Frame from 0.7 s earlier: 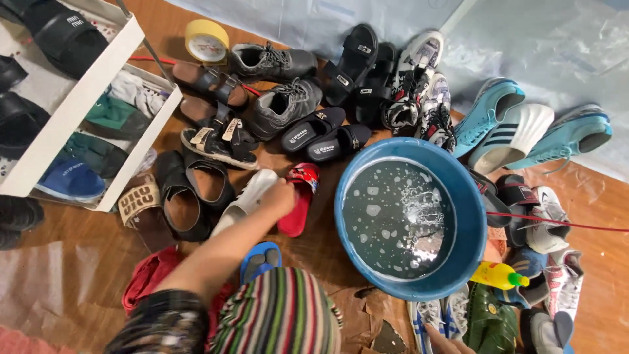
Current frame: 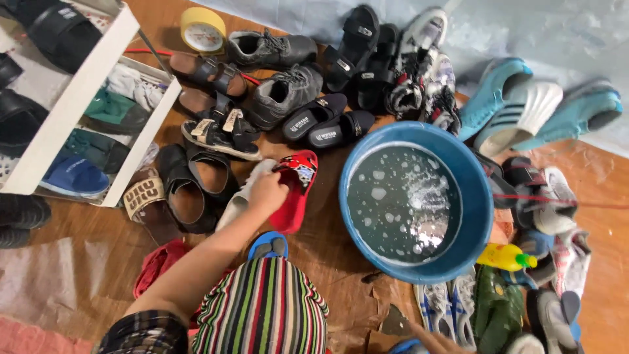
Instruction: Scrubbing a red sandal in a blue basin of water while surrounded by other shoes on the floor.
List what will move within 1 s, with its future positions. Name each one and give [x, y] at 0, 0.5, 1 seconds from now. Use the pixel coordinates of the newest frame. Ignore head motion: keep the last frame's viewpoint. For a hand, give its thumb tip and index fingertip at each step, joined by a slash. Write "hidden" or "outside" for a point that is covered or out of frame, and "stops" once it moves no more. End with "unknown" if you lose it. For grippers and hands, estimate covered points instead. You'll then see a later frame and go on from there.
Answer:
red slide sandal: [294, 191] [319, 186] [305, 194]
left hand: [280, 185]/[278, 181] [308, 206]/[304, 201] [248, 277]/[261, 262]
right hand: [421, 350]/[411, 322] [382, 327]/[381, 298] [372, 268]/[379, 264]

